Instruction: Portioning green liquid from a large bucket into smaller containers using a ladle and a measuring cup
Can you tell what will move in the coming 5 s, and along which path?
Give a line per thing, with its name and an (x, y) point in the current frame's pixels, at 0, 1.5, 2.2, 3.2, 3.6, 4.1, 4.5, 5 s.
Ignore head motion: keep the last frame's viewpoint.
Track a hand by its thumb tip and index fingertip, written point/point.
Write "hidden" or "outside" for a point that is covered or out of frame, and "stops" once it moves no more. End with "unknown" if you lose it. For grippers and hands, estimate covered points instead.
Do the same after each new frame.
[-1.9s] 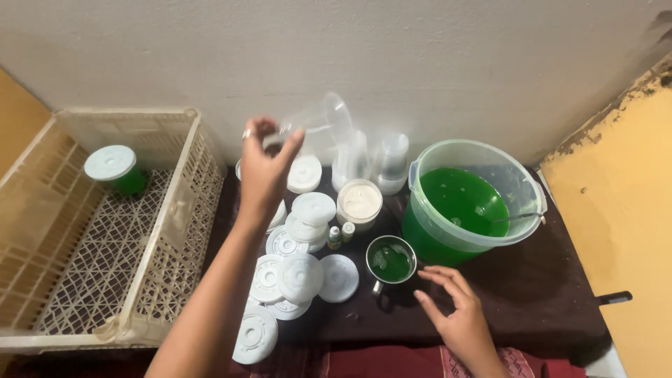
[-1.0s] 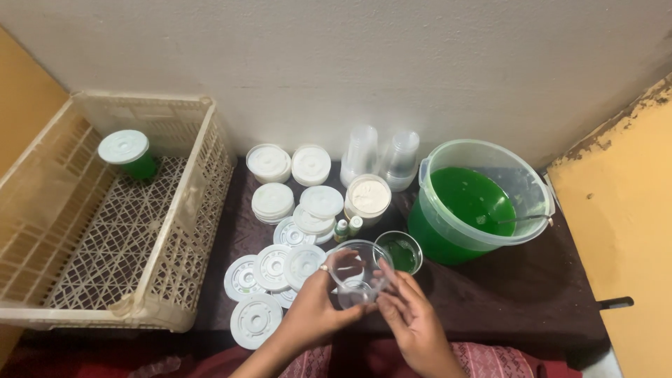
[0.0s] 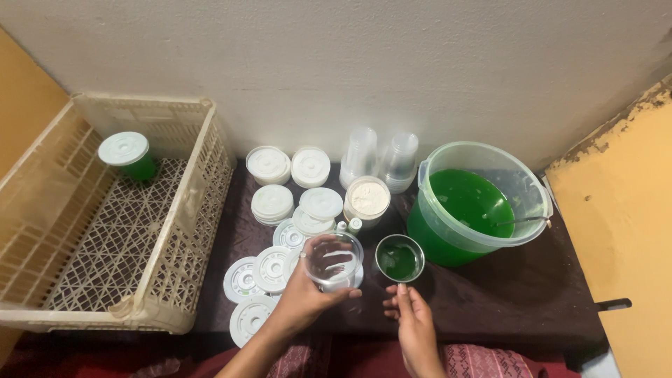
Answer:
clear plastic cup: (334, 262) (352, 275) (358, 280) stops
left hand: (358, 295)/(337, 241) (368, 300)/(353, 250) (376, 305)/(361, 255) stops
right hand: (402, 288)/(388, 291) (431, 280)/(422, 295) (430, 278)/(421, 298) (427, 283)/(422, 301) stops

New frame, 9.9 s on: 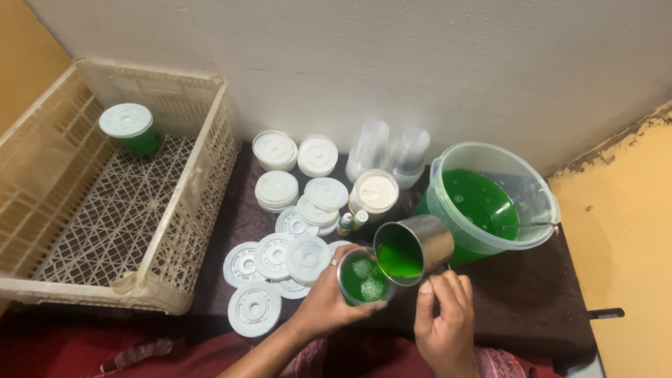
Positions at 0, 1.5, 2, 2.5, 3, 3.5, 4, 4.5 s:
right hand: (428, 286)/(425, 299) (424, 287)/(421, 296) (423, 288)/(420, 297) (423, 289)/(420, 297) (422, 289)/(420, 296) (421, 288)/(418, 297) (439, 276)/(433, 298) (441, 269)/(432, 282)

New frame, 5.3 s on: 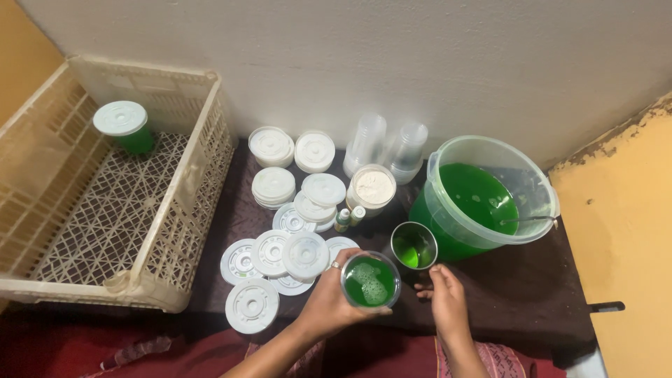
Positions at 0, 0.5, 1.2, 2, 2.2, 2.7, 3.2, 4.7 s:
clear plastic cup: (370, 282) (378, 287) (383, 286) (383, 286) (383, 286) (385, 286) (386, 286) (388, 292)
white plastic lid: (306, 255) (306, 255) (306, 255) (306, 255) (306, 255) (309, 251) (320, 242) (389, 285)
left hand: (389, 314)/(369, 255) (397, 321)/(379, 263) (406, 320)/(387, 263) (394, 327)/(372, 245) (362, 326)/(365, 256) (320, 278)/(303, 247) (334, 261)/(311, 243) (396, 314)/(390, 267)
right hand: (433, 269)/(425, 275) (431, 274)/(434, 272) (386, 315)/(396, 278) (370, 316)/(398, 274) (367, 311)/(397, 276) (369, 310)/(396, 276) (375, 319)/(407, 273) (413, 291)/(412, 275)

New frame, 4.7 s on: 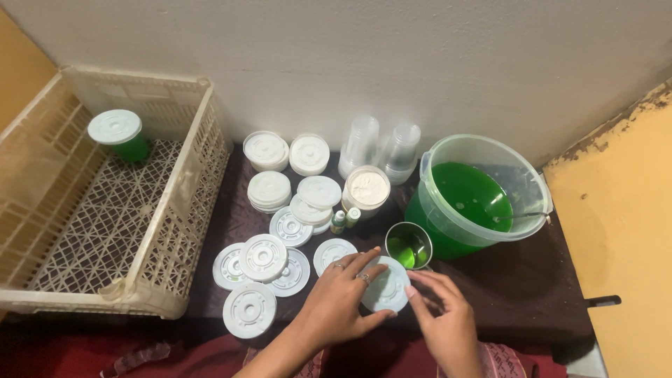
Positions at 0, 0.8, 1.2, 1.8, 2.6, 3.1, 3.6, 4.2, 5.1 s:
clear plastic cup: (383, 292) (377, 293) (377, 293) (377, 292) (380, 292) (382, 292) (380, 292) (324, 251) (130, 129)
white plastic lid: (384, 285) (378, 283) (377, 284) (378, 283) (382, 285) (384, 286) (382, 286) (322, 242) (112, 102)
left hand: (392, 314)/(385, 267) (372, 306)/(377, 275) (368, 306)/(375, 273) (369, 305)/(378, 267) (388, 328)/(371, 243) (394, 327)/(376, 250) (391, 314)/(373, 253) (332, 269)/(313, 212) (150, 135)/(81, 85)
right hand: (409, 290)/(408, 274) (361, 302)/(362, 264) (359, 301)/(360, 263) (357, 307)/(358, 271) (372, 320)/(397, 275) (385, 318)/(390, 273) (383, 318)/(389, 274) (374, 307)/(389, 270) (373, 306)/(371, 288)

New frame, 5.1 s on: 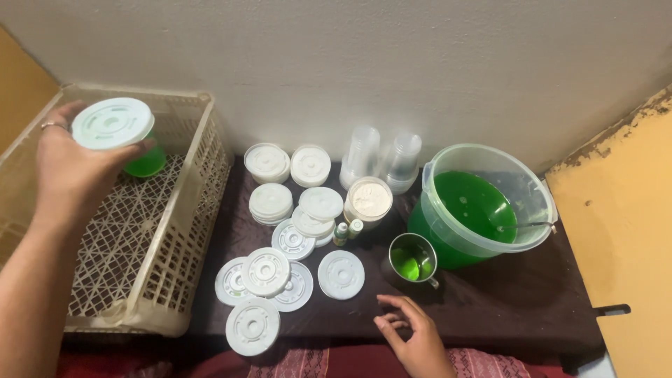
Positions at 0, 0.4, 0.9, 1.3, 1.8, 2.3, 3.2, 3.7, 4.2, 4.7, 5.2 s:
clear plastic cup: (131, 149) (137, 149) (159, 156) (169, 158) (165, 160) (167, 158) stops
white plastic lid: (112, 123) (121, 125) (147, 134) (160, 139) (152, 139) (154, 137) (160, 141) stops
left hand: (151, 154)/(82, 107) (154, 147)/(97, 118) (173, 150)/(128, 129) (184, 153)/(140, 134) (179, 149)/(130, 136) (178, 145)/(130, 136) (187, 145)/(127, 138) (183, 150)/(128, 137) (188, 150)/(126, 129) (186, 148)/(135, 132) (191, 148)/(140, 135)
right hand: (378, 320)/(376, 301) (359, 324)/(355, 315) (358, 321)/(353, 311) (357, 320)/(353, 311) (357, 322)/(353, 312) (356, 323)/(353, 313) (357, 325)/(351, 316) stops

